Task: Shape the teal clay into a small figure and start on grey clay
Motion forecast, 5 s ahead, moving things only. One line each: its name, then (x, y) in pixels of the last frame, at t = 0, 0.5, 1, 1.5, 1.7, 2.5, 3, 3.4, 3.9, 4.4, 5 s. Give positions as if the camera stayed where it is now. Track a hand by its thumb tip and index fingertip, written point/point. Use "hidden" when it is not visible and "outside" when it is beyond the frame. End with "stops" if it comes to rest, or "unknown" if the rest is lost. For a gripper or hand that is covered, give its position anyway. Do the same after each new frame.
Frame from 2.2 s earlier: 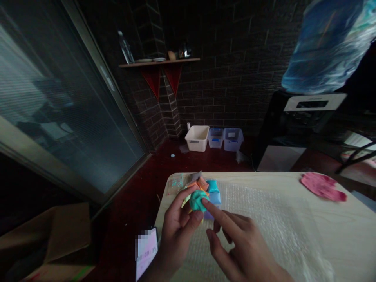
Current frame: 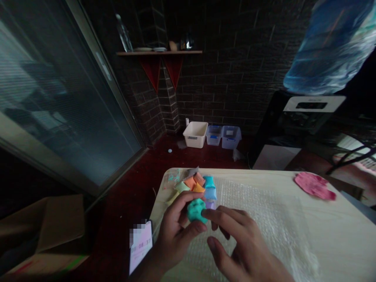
teal clay ball: (197, 211) (198, 208) (199, 206) (198, 202) (193, 199) (194, 201) (194, 202) (193, 199) (195, 200) (202, 212) (194, 199)
left hand: (204, 224)/(201, 196) (202, 220)/(201, 190) (198, 218)/(194, 187) (206, 212)/(197, 182) (201, 207)/(192, 184) (201, 209)/(195, 188) (201, 207)/(196, 187) (202, 206)/(191, 189) (202, 208)/(195, 189) (206, 224)/(206, 195) (198, 209)/(190, 186)
right hand: (214, 238)/(200, 219) (222, 230)/(214, 201) (215, 232)/(205, 213) (217, 204)/(205, 203) (217, 212)/(210, 192) (205, 228)/(197, 208) (204, 224)/(197, 208) (209, 221)/(201, 206) (210, 223)/(201, 201) (213, 235)/(202, 218) (212, 228)/(204, 202)

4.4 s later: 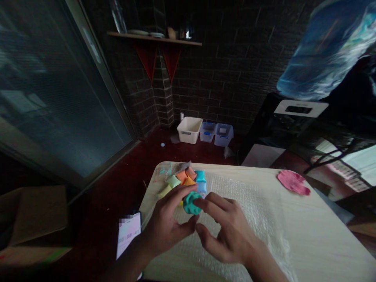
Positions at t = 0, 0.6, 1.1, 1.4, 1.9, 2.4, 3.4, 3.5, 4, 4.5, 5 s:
teal clay ball: (192, 203) (185, 191) (184, 192) (187, 195) (186, 193) (183, 192) (186, 192) (186, 192) (189, 195) (191, 204) (191, 203)
left hand: (196, 214)/(197, 187) (188, 200)/(183, 179) (193, 200)/(188, 177) (194, 204)/(192, 180) (192, 205)/(191, 178) (184, 194)/(186, 178) (193, 200)/(188, 175) (194, 201)/(188, 176) (193, 203)/(187, 174) (197, 212)/(200, 188) (194, 211)/(199, 186)
right hand: (202, 223)/(192, 208) (201, 218)/(195, 193) (196, 221)/(189, 197) (197, 219)/(192, 205) (194, 218)/(188, 201) (192, 220)/(186, 198) (197, 221)/(191, 200) (195, 222)/(190, 201) (199, 217)/(194, 199) (202, 227)/(191, 211) (206, 226)/(194, 211)

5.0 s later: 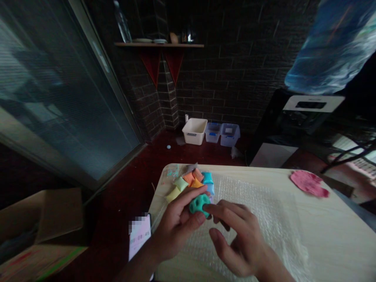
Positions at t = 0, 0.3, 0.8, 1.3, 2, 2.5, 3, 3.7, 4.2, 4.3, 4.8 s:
teal clay ball: (200, 205) (199, 205) (196, 200) (193, 194) (192, 195) (191, 195) (194, 200) (202, 205) (200, 208) (202, 210) (200, 212)
left hand: (203, 213)/(206, 188) (193, 206)/(201, 187) (204, 213)/(199, 187) (198, 204)/(192, 180) (202, 207)/(192, 182) (200, 206)/(193, 184) (202, 209)/(197, 189) (207, 217)/(204, 190) (210, 225)/(205, 196) (213, 226)/(209, 197) (210, 222)/(213, 195)
right hand: (215, 229)/(202, 213) (212, 231)/(199, 211) (216, 235)/(202, 212) (205, 224)/(200, 202) (202, 226)/(195, 205) (202, 225)/(195, 208) (204, 222)/(198, 208) (208, 226)/(201, 218) (212, 229)/(203, 212) (215, 231)/(204, 214) (210, 227)/(201, 217)

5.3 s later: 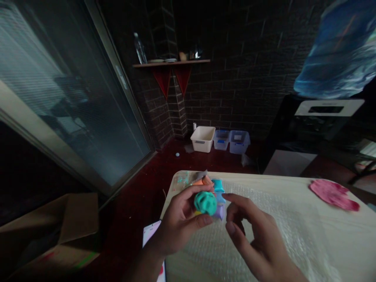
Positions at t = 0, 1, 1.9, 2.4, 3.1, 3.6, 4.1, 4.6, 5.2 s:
teal clay ball: (206, 203) (206, 208) (199, 213) (196, 209) (198, 207) (194, 204) stops
left hand: (215, 219)/(211, 187) (198, 204)/(209, 194) (193, 194)/(205, 202) (187, 189)/(201, 199) (190, 193)/(201, 198) (185, 187)/(198, 195) (187, 186)/(198, 192) (190, 194)/(196, 189) (190, 198)/(196, 192)
right hand: (228, 222)/(221, 200) (221, 227)/(210, 215) (208, 234)/(205, 231) (210, 242)/(199, 220) (205, 238)/(196, 213) (209, 237)/(197, 216) (208, 236)/(197, 213) (206, 238)/(194, 215) (206, 235)/(195, 214)

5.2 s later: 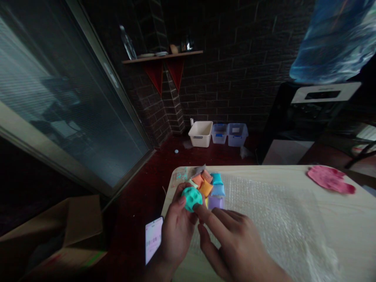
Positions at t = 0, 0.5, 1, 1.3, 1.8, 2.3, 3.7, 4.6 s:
teal clay ball: (192, 199) (190, 195) (196, 202) (198, 198) (208, 196) (212, 196) (215, 196) (211, 195)
left hand: (186, 194)/(192, 188) (185, 182)/(198, 188) (190, 188)/(200, 186) (192, 191)/(198, 182) (210, 207)/(204, 183) (211, 207)/(204, 182) (205, 200)/(201, 186) (213, 206)/(205, 188)
right hand: (204, 229)/(192, 210) (217, 218)/(207, 199) (215, 228)/(199, 212) (218, 218)/(207, 204) (215, 208)/(212, 181) (217, 208)/(217, 187) (221, 204)/(217, 185) (217, 201)/(214, 183)

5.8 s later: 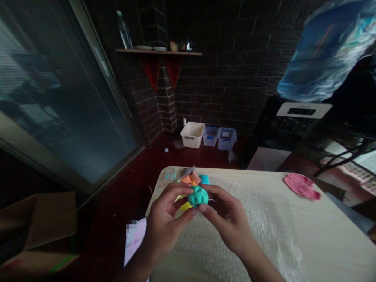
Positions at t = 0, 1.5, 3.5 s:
teal clay ball: (198, 197) (209, 215) (299, 194)
left hand: (198, 207)/(193, 193) (210, 219)/(206, 206) (245, 233)/(239, 229)
right hand: (200, 207)/(200, 189) (210, 225)/(205, 205) (301, 193)/(303, 190)

